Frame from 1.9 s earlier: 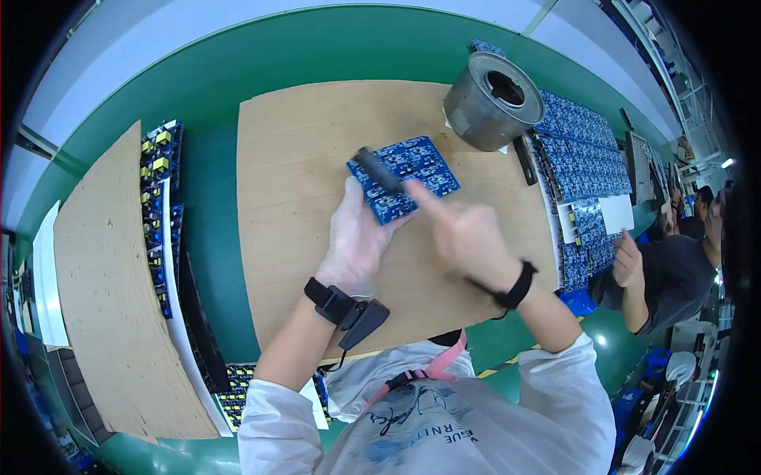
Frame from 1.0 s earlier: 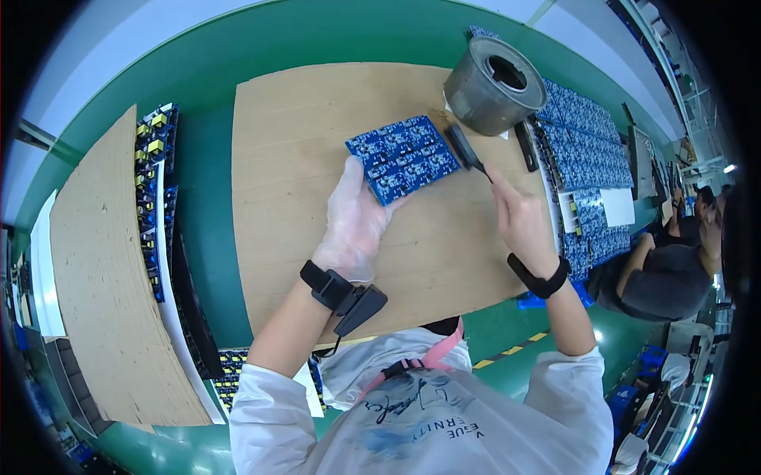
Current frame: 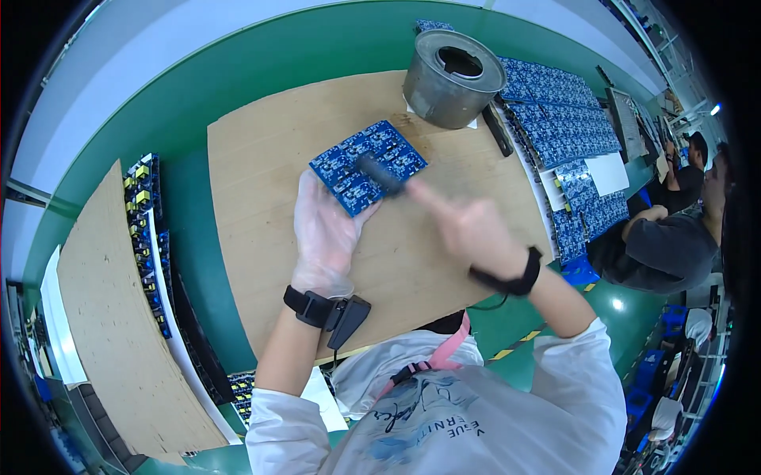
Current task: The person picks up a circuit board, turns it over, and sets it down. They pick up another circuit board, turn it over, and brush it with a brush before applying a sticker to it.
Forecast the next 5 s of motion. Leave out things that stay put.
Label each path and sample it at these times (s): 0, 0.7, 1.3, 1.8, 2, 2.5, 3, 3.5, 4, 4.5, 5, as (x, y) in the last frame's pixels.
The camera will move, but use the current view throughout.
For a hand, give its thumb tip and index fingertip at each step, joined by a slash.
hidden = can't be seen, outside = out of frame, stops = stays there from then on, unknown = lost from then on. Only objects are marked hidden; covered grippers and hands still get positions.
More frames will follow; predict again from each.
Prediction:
black cleaning brush: (404, 188) (492, 165) (617, 183) (526, 157) (504, 99) (487, 71) (502, 94) (443, 199) (440, 172) (402, 229) (455, 192)
blue circuit board: (369, 166) (355, 146) stops
blue circuit board: (574, 184) (574, 184) (571, 192) (471, 225) (376, 239) (379, 217) (390, 197) (390, 202) (399, 200) (395, 199) (400, 195)
left hand: (307, 171)/(342, 156) (270, 179)/(274, 159) (408, 195)/(431, 186) (439, 209)/(455, 196) (342, 237)/(351, 215) (349, 215)/(360, 196) (335, 190)/(363, 170) (340, 198)/(370, 178) (347, 197)/(381, 180) (342, 202)/(374, 183) (346, 196)/(379, 179)
right hand: (454, 213)/(426, 180) (515, 179)/(511, 167) (588, 198)/(601, 210) (521, 206)/(543, 217) (525, 128)/(525, 144) (504, 76)/(503, 71) (519, 106)/(516, 88) (479, 225)/(453, 200) (463, 209)/(438, 178) (457, 238)/(429, 212) (485, 218)/(461, 185)

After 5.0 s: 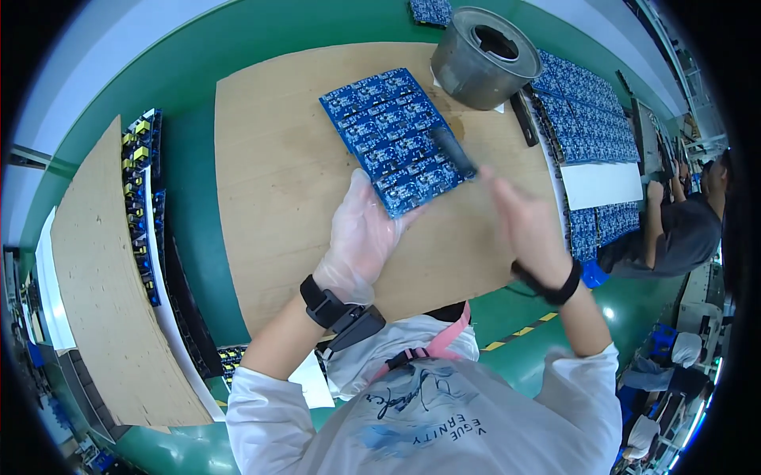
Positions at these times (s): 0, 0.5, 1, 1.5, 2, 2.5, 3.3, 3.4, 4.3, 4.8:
black cleaning brush: (476, 175) (469, 171) (456, 222) (500, 186) (470, 207) (490, 151) (486, 172) (490, 175) (543, 144) (507, 49)
blue circuit board: (430, 11) (430, 11) (430, 11) (430, 11) (430, 11) (430, 11) (430, 11) (430, 11) (353, 2) (265, 199)
right hand: (503, 206)/(483, 168) (501, 213)/(482, 171) (498, 252)/(468, 224) (523, 222)/(505, 182) (511, 248)/(487, 212) (493, 190)/(477, 158) (506, 192)/(494, 175) (507, 197)/(496, 180) (562, 179)/(562, 160) (529, 65)/(521, 58)

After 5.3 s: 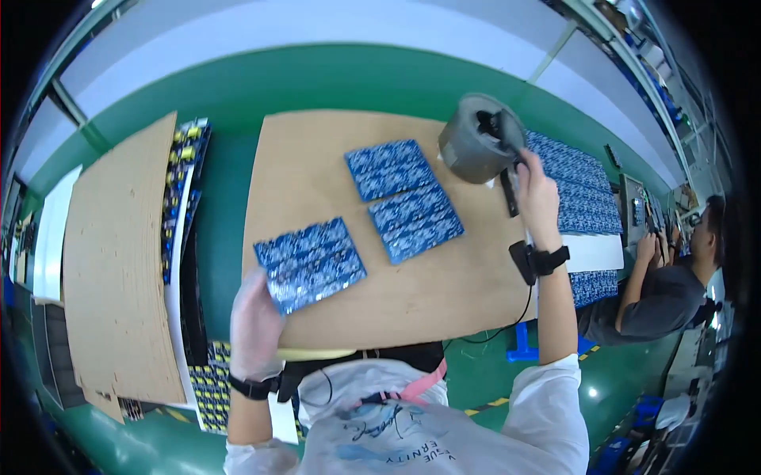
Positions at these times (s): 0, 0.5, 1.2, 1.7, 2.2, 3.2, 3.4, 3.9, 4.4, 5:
black cleaning brush: (515, 151) (346, 275) (332, 264) (372, 253) (393, 260) (349, 230) (308, 277) (371, 209) (546, 195) (581, 256)
blue circuit board: (310, 264) (315, 262) (317, 254) (315, 257) (312, 252) (313, 246) (315, 248) (316, 240) (319, 225) (319, 225)
blue circuit board: (574, 207) (574, 207) (574, 207) (574, 207) (574, 207) (574, 207) (574, 207) (574, 207) (537, 199) (517, 254)
left hand: (257, 272)/(277, 255) (274, 279)/(291, 257) (287, 280)/(291, 251) (281, 280)/(288, 256) (284, 279)/(287, 254) (285, 280)/(287, 249) (286, 281)/(288, 250) (283, 281)/(287, 248) (271, 254)/(278, 229) (459, 326)/(452, 282)
right hand: (526, 167)/(526, 152) (392, 289)/(363, 269) (375, 291)/(336, 270) (413, 291)/(376, 258) (428, 287)/(398, 262) (381, 263)/(344, 238) (364, 287)/(322, 270) (397, 234)/(375, 210) (548, 212)/(560, 220) (554, 275)/(557, 287)

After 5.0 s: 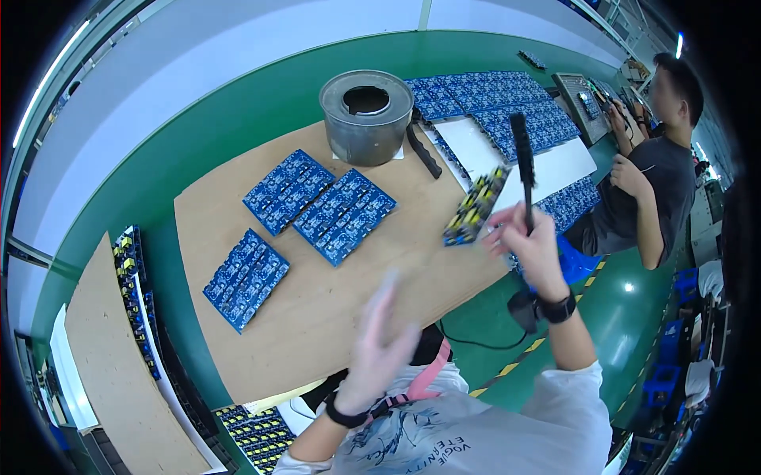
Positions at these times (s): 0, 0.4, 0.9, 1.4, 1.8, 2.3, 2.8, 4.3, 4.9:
black cleaning brush: (527, 188) (539, 160) (421, 148) (391, 90) (416, 95) (391, 172) (348, 302) (352, 345) (343, 357)
blue circuit board: (476, 207) (488, 216) (346, 324) (321, 337) (309, 319) (308, 300) (312, 300) (300, 304) (301, 308)
left hand: (410, 323)/(386, 281) (466, 263)/(450, 215) (334, 352)/(316, 326) (277, 369)/(292, 346) (284, 357)/(292, 330) (287, 337)/(290, 307) (291, 340)/(291, 310) (268, 352)/(282, 318) (249, 367)/(282, 330)
right hand: (504, 223)/(512, 235) (522, 183)/(518, 188) (416, 206)/(417, 229) (393, 92)/(387, 90) (420, 117)/(417, 104) (393, 213)/(367, 188) (371, 306)/(320, 290) (391, 336)/(352, 324) (366, 363)/(324, 352)

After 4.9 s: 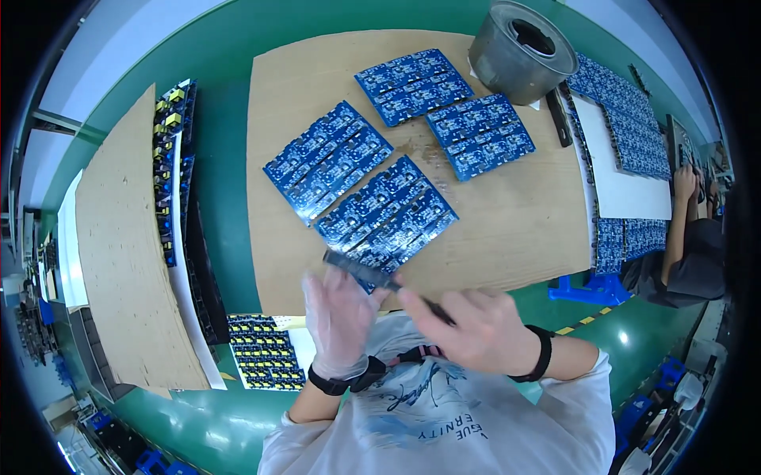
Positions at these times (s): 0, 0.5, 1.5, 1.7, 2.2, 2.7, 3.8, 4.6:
black cleaning brush: (397, 287) (381, 260) (561, 210) stops
blue circuit board: (480, 135) (480, 135) (472, 137) (467, 138) (451, 68) (423, 97) (420, 104) (418, 112)
blue circuit board: (386, 221) (393, 219) (408, 215) stops
right hand: (451, 309)/(417, 284) (443, 275)/(409, 247) (525, 129)/(533, 123) (508, 127)/(517, 126) (540, 84)/(534, 80) (521, 94)/(492, 69) (515, 99)/(476, 70) (516, 117)/(483, 74)

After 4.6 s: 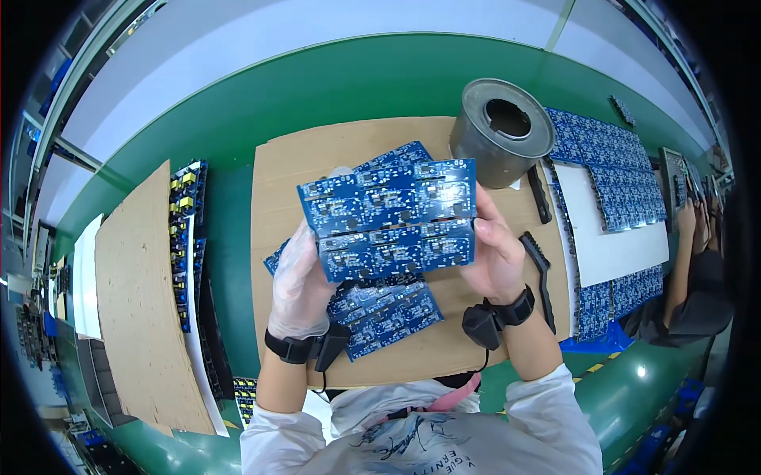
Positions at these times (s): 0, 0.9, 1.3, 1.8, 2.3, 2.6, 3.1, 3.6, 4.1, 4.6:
blue circuit board: (390, 220) (399, 223) (395, 218) (388, 215) (393, 208) (395, 211) (396, 222) (392, 222) (394, 220) (383, 248)
left hand: (304, 238)/(333, 200) (348, 249)/(324, 178) (340, 255)/(332, 182) (309, 265)/(329, 179) (321, 252)/(331, 181) (327, 268)/(320, 178) (339, 273)/(324, 188) (323, 279)/(312, 198) (288, 265)/(324, 190) (297, 241)/(323, 195)
right hand: (477, 220)/(452, 174) (496, 238)/(465, 190) (494, 246)/(468, 191) (483, 246)/(461, 191) (491, 223)/(461, 176) (495, 215)/(448, 163) (501, 248)/(453, 159) (508, 249)/(448, 161) (496, 236)/(446, 163) (444, 332)/(460, 165)

